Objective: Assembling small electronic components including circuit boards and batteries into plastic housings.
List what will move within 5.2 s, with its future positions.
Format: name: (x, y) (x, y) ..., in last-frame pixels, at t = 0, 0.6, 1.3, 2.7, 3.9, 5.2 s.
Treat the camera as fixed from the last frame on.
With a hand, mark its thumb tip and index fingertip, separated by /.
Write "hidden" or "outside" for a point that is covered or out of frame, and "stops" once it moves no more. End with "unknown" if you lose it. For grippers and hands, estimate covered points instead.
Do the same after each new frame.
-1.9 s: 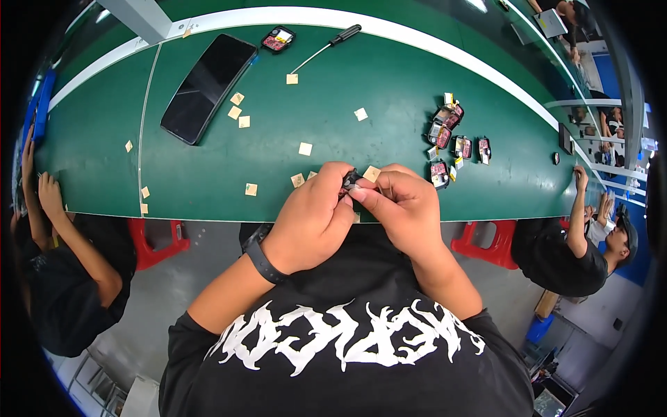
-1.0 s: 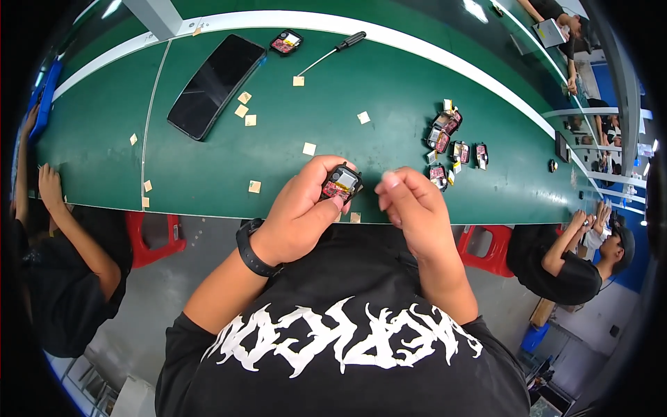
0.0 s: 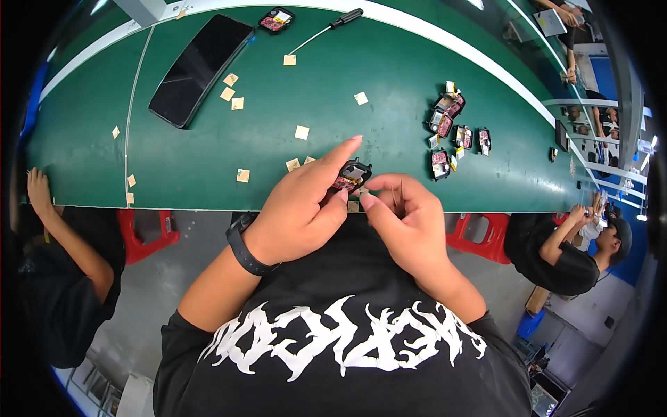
black watch housing with red circuit board and battery: (351, 178) (351, 166) (342, 162) hidden (67, 130) hidden
black watch housing with red circuit board and battery: (440, 164) (440, 164) (440, 164) (435, 164) (345, 178) (338, 173)
metal tweezers: (388, 194) (390, 183) (391, 183) hidden (374, 207) (374, 182)
left hand: (338, 196)/(358, 141) (339, 191)/(360, 148) (336, 181)/(346, 142) (86, 130)/(69, 133) (341, 184)/(338, 165) (337, 177)/(335, 164)
right hand: (365, 198)/(369, 193) (353, 182)/(354, 176) (351, 183)/(351, 175) (423, 175)/(444, 156) (363, 201)/(360, 203) (361, 183)/(363, 182)

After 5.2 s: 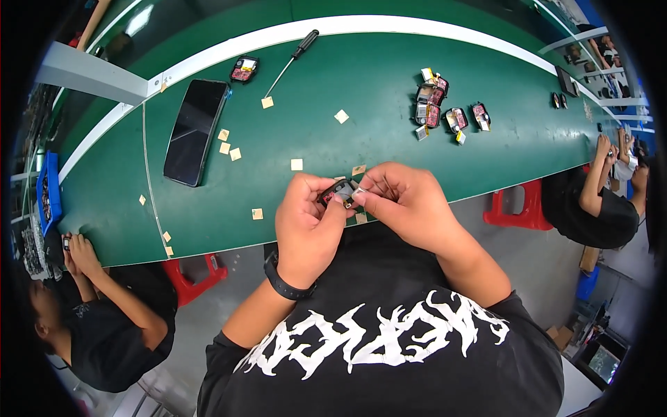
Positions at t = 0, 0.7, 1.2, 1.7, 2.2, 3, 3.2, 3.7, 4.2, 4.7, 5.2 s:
black watch housing with red circuit board and battery: (338, 193) (340, 192) (338, 199) (340, 198) (124, 223) (122, 205) (122, 205) (122, 205) (122, 205) hidden hidden
black watch housing with red circuit board and battery: (455, 120) (455, 120) (455, 120) (455, 120) (455, 120) (356, 219) (352, 226) hidden hidden hidden hidden
black watch housing with red circuit board and battery: (480, 117) (480, 117) (480, 117) (480, 117) (480, 117) (480, 117) (480, 117) (480, 117) (480, 117) (472, 119) (364, 196)
left hand: (339, 196)/(334, 184) (339, 205)/(337, 187) (332, 211)/(338, 184) (333, 211)/(331, 183) (121, 219)/(119, 214) (340, 208)/(352, 178) (335, 207)/(342, 178) (317, 261)/(321, 245) (359, 195)/(356, 188) (356, 261)/(369, 246) (364, 209)/(368, 179)
right hand: (360, 196)/(365, 194) (354, 194)/(355, 194) (345, 193)/(359, 184) (372, 191)/(374, 185) (446, 141)/(468, 123) (380, 236)/(360, 191) (379, 196)/(382, 179) (423, 193)/(424, 188) (442, 206)/(443, 203) (462, 127)/(478, 111) (415, 199)/(424, 192)

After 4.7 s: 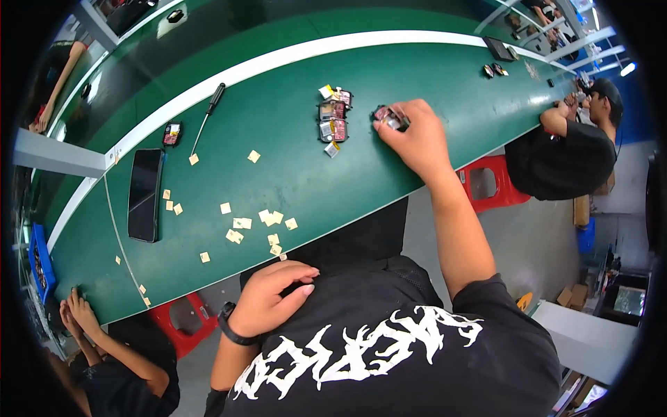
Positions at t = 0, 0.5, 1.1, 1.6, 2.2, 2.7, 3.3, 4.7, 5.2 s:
black watch housing with red circuit board and battery: (390, 118) (288, 221) (290, 220) (287, 220) (290, 221) (289, 222) (284, 217) (282, 225) (265, 213)
left hand: (303, 282)/(313, 265) (291, 232)/(291, 204) (279, 227)/(283, 209) (278, 230)/(279, 210) (276, 233)/(280, 214) (278, 229)/(280, 212) (272, 221)/(278, 207) (274, 233)/(274, 217) (261, 222)/(260, 208)
right hand: (381, 129)/(397, 108) (329, 212)/(339, 203) (310, 224)/(316, 223) (304, 227)/(311, 230) (301, 226)/(309, 227) (306, 229)/(313, 226) (298, 225)/(298, 214) (286, 219)/(304, 213) (300, 192)/(304, 198)

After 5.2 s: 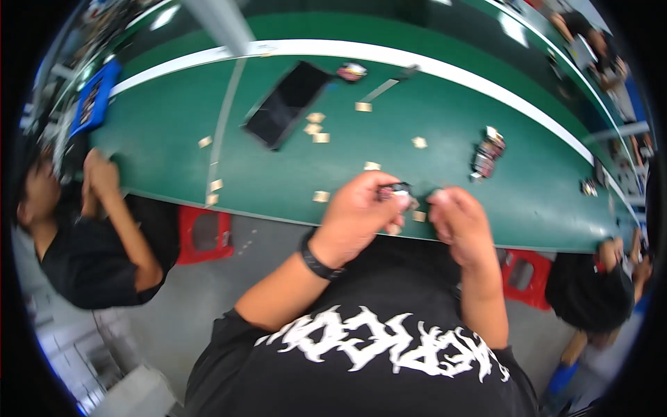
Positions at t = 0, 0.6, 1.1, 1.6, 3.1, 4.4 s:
black watch housing with red circuit board and battery: hidden hidden hidden hidden (409, 243) (340, 171)
black watch housing with red circuit board and battery: (394, 193) (164, 151) (169, 139) hidden hidden hidden
metal tweezers: hidden hidden hidden (520, 291) (475, 310) hidden
left hand: (401, 200)/(400, 188) (169, 148)/(167, 143) (159, 122)/(147, 113) (425, 289)/(443, 281) (408, 246)/(412, 242) (343, 181)/(356, 142)
right hand: (438, 196)/(434, 202) (472, 211)/(469, 217) (515, 249)/(509, 258) (516, 293)/(508, 289) (477, 305)/(474, 302) (389, 170)/(399, 206)

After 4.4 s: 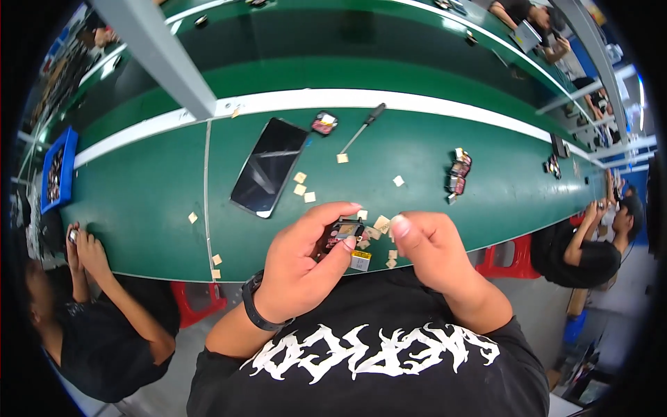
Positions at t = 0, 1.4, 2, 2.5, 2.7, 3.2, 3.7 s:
black watch housing with red circuit board and battery: (345, 236) (405, 229) (407, 224) (406, 227) (410, 228) (405, 227) (404, 242)
metal tweezers: hidden (427, 229) (434, 245) (445, 240) (448, 240) hidden hidden
small tan square of adhesive backing: hidden hidden (419, 242) (433, 235) (436, 234) (437, 208) (418, 204)
left hand: (349, 243)/(354, 206) (403, 235)/(403, 216) (409, 234)/(411, 216) (407, 234)/(413, 221) (409, 236)/(416, 222) (407, 242)/(413, 216) (401, 256)/(417, 234)
right hand: (388, 227)/(399, 251) (422, 240)/(423, 246) (422, 249)/(426, 232) (426, 239)/(427, 231) (426, 237)/(427, 229) (415, 230)/(416, 230) (408, 243)/(412, 232)

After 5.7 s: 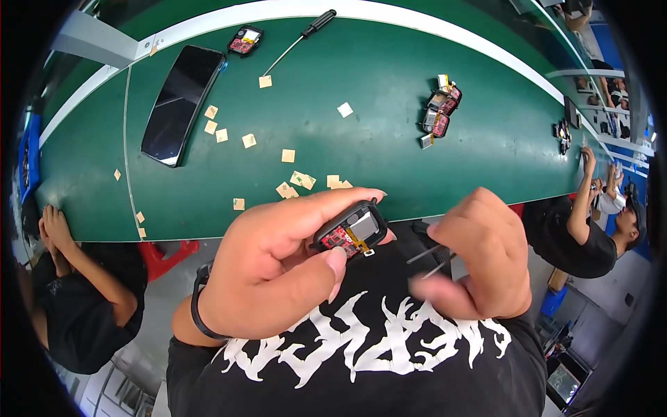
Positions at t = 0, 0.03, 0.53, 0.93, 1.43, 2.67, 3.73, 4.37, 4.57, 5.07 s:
black watch housing with red circuit board and battery: (351, 230) (351, 231) (362, 242) (367, 252) (371, 254) (373, 251) (353, 231) (348, 224) (353, 220) (342, 224)
metal tweezers: (431, 262) (425, 266) (407, 252) (400, 279) (441, 256) (452, 259) (395, 254) (388, 257) (405, 307) (408, 264)
left hand: (344, 252)/(370, 196) (345, 252)/(370, 195) (341, 263)/(376, 208) (338, 261)/(382, 217) (342, 260)/(382, 218) (346, 256)/(381, 218) (337, 254)/(368, 211) (327, 223)/(349, 185) (323, 228)/(347, 187) (314, 222)/(340, 186)
right hand: (405, 270)/(440, 243) (406, 261)/(437, 241) (432, 240)/(427, 233) (424, 258)/(414, 262) (423, 257)/(418, 264) (425, 250)/(424, 256) (415, 248)/(409, 241) (403, 253)/(397, 234) (399, 261)/(389, 244) (400, 254)/(412, 235)

